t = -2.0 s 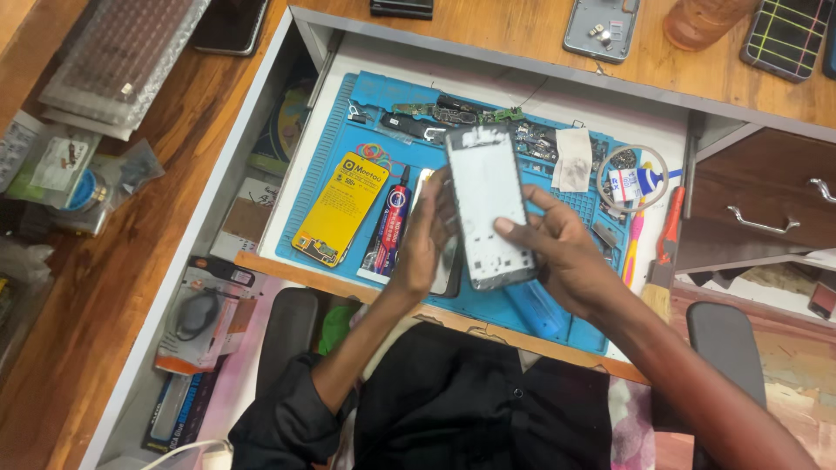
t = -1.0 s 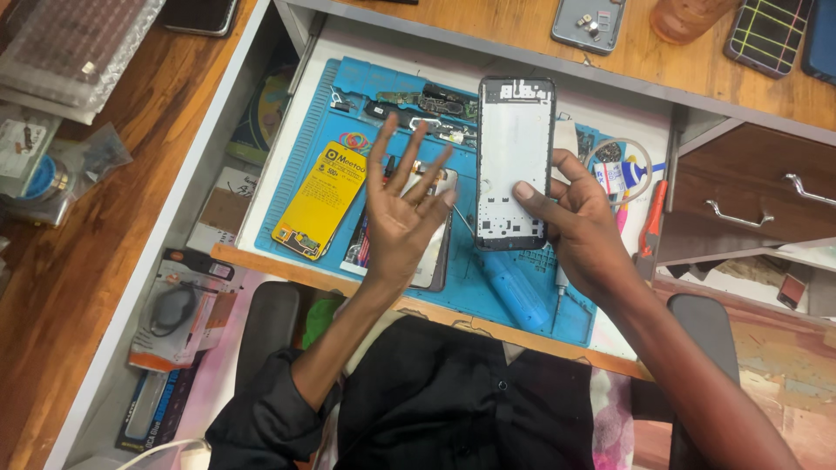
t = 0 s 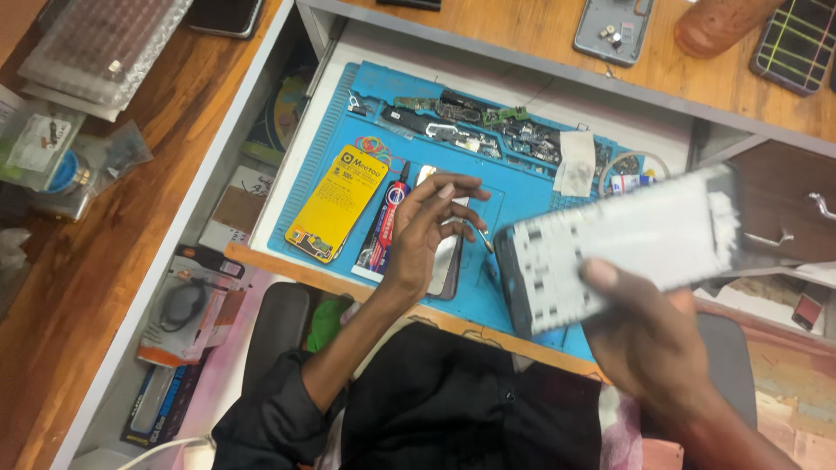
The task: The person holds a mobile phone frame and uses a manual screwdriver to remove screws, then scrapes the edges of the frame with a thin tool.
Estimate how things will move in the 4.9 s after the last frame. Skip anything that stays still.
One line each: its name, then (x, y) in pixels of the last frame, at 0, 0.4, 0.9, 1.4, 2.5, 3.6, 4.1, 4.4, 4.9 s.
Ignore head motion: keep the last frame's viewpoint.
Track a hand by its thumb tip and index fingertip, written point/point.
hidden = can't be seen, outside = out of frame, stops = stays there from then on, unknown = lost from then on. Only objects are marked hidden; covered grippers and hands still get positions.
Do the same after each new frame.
black and silver phone frame: (619, 251) (636, 305) (611, 306) (555, 332) (561, 263) (422, 187) (434, 193) (447, 206) (398, 181)
blue electric tool with thin metal tip: (495, 268) (495, 268) (495, 268) (495, 268) hidden (528, 275) (550, 274) (558, 268) (537, 297)
left hand: (446, 189)/(472, 187) (447, 192)/(471, 193) (450, 196)/(470, 200) (461, 210)/(477, 242) (494, 250)/(491, 210) (363, 164)/(413, 128) (412, 172)/(430, 143) (449, 194)/(442, 156) (387, 173)/(418, 139)
right hand: (599, 275)/(598, 225) (613, 336)/(624, 255) (597, 338)/(583, 272) (556, 341)/(545, 301) (580, 297)/(565, 234) (518, 289)/(530, 260) (530, 277)/(556, 264) (537, 271)/(559, 250) (515, 292)/(502, 266)

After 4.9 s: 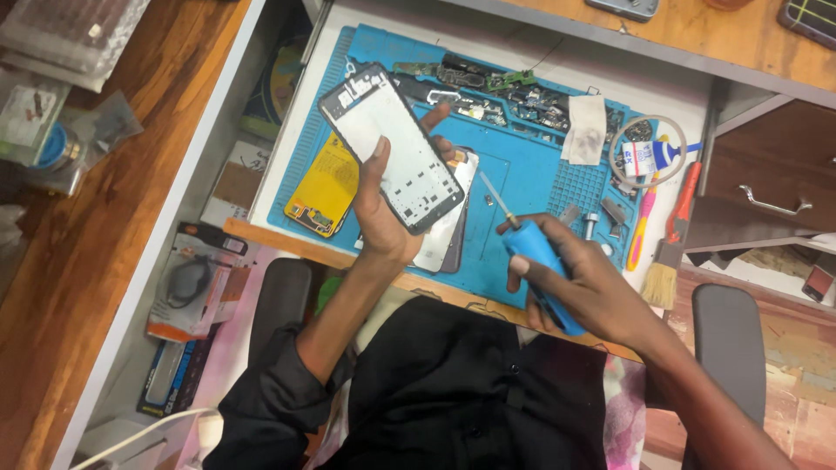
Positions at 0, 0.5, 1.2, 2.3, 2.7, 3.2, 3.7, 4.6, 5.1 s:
black and silver phone frame: (392, 149) (389, 153) (391, 157) (410, 219) (415, 226) (414, 228) (413, 230) (412, 223) (412, 219)
blue electric tool with thin metal tip: (539, 268) (525, 317) (534, 324) (521, 313) (522, 314) (519, 320) (517, 317) (524, 300) (528, 305)
left hand: (379, 139)/(412, 103) (373, 145)/(402, 93) (387, 151)/(409, 98) (493, 210)/(492, 156) (493, 210)/(494, 157) (487, 205)/(484, 152) (489, 205)/(484, 151) (495, 208)/(490, 160) (496, 208)/(493, 173)
right hand: (515, 262)/(502, 236) (501, 301)/(481, 283) (505, 308)/(482, 279) (499, 293)/(491, 249) (502, 289)/(492, 250) (502, 293)/(484, 258) (501, 290)/(485, 257) (502, 280)/(494, 246) (504, 284)/(496, 250)

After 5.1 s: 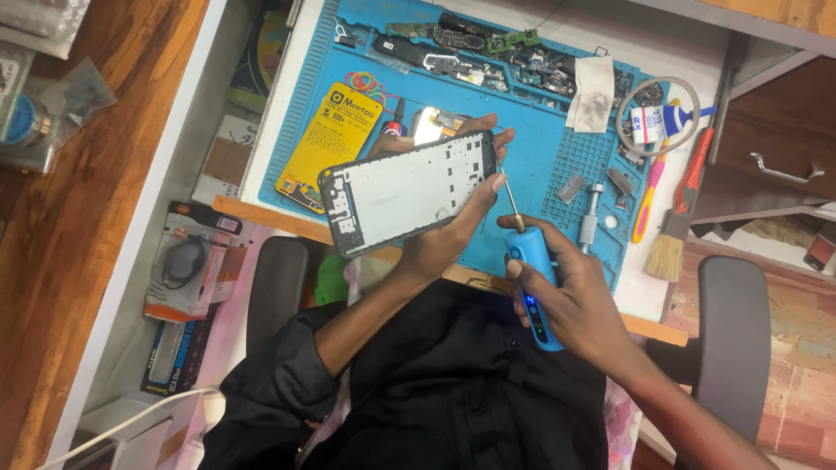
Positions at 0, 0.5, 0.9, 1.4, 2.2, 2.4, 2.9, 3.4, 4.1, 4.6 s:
black and silver phone frame: (409, 193) (409, 196) (415, 204) (413, 206) (418, 204) (417, 203) (414, 195) (407, 192) (407, 167) (393, 137)
blue electric tool with thin metal tip: (533, 282) (530, 289) (529, 292) (523, 293) (528, 288) (527, 285) (531, 275) (528, 281) (556, 268) (573, 258)
left hand: (500, 180)/(497, 140) (495, 181)/(495, 134) (497, 180)/(490, 126) (494, 180)/(489, 124) (500, 191)/(502, 163) (503, 199)/(506, 167) (499, 180)/(493, 128) (492, 178)/(485, 125) (477, 166)/(494, 140) (437, 149)/(450, 105)
right hand: (508, 262)/(500, 225) (506, 266)/(495, 235) (509, 265)/(493, 231) (505, 266)/(487, 233) (507, 262)/(491, 228) (503, 261)/(491, 227) (506, 257)/(500, 222) (501, 266)/(496, 231) (532, 263)/(528, 222) (546, 268)/(545, 220)

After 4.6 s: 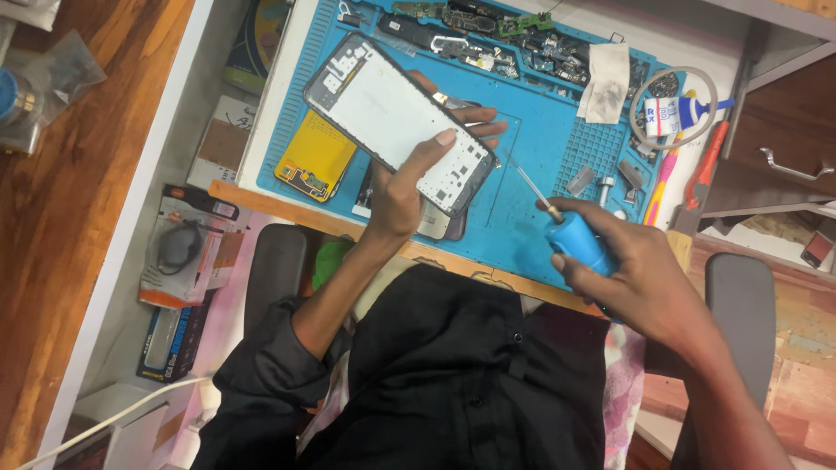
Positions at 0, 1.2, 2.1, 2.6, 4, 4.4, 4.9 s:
black and silver phone frame: (400, 124) (404, 126) (402, 127) (410, 130) (444, 145) (449, 147) (455, 154)
blue electric tool with thin metal tip: (581, 252) (562, 265) (557, 266) (564, 265) (545, 262) (546, 259) (546, 253)
left hand: (445, 136)/(459, 92) (445, 140)/(440, 92) (454, 144)/(454, 99) (456, 149)/(448, 92) (465, 156)/(483, 120) (472, 171)/(493, 128) (473, 177)/(500, 133)
right hand: (553, 261)/(554, 212) (533, 262)/(526, 219) (528, 257)/(523, 216) (540, 264)/(529, 217) (521, 256)/(523, 217) (524, 256)/(528, 215) (525, 252)/(531, 209)

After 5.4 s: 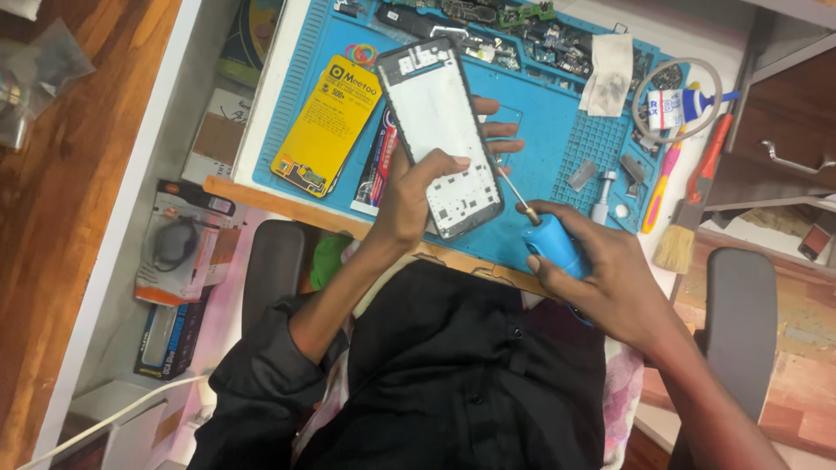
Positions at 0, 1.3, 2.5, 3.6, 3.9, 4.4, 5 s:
black and silver phone frame: (440, 137) (457, 149) (459, 150) (431, 140) (436, 141) (446, 146) (452, 149)
left hand: (455, 164)/(486, 105) (469, 178)/(506, 129) (475, 178)/(507, 124) (489, 162)/(474, 102) (490, 165)/(478, 105) (490, 174)/(491, 112) (494, 176)/(497, 117)
right hand: (534, 261)/(532, 207) (522, 249)/(524, 206) (528, 251)/(534, 208) (525, 256)/(520, 227) (529, 259)/(520, 224) (531, 259)/(534, 217) (530, 255)/(532, 217)

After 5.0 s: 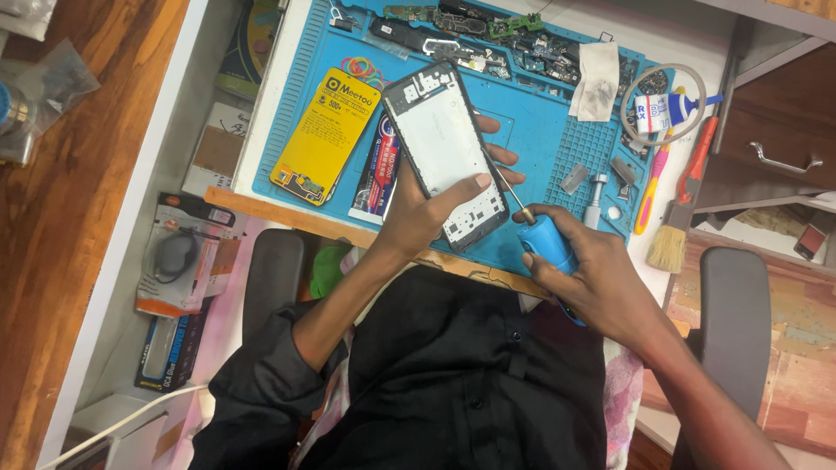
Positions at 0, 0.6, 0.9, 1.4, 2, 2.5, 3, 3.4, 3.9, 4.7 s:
black and silver phone frame: (445, 155) (468, 171) (473, 173) (484, 183) (488, 186) (496, 194) (488, 190) (486, 186) (481, 158) (457, 160)
blue electric tool with thin metal tip: (550, 257) (557, 250) (558, 247) (560, 240) (550, 243) (555, 240) (554, 246) (565, 239) (545, 283) (527, 275)
left hand: (486, 181)/(488, 123) (500, 201)/(514, 150) (501, 207)/(517, 152) (505, 213)/(524, 156) (520, 214)/(526, 158) (518, 219)/(530, 171) (516, 212)/(526, 161) (510, 201)/(523, 152) (509, 181)/(531, 182) (483, 183)/(501, 177)
right hand: (525, 258)/(526, 220) (534, 249)/(540, 205) (536, 247)/(540, 203) (539, 237)/(544, 191) (529, 242)/(542, 192) (534, 235)/(547, 185) (535, 242)/(543, 200) (542, 234)/(551, 183) (522, 260)/(503, 230) (500, 270)/(508, 224)

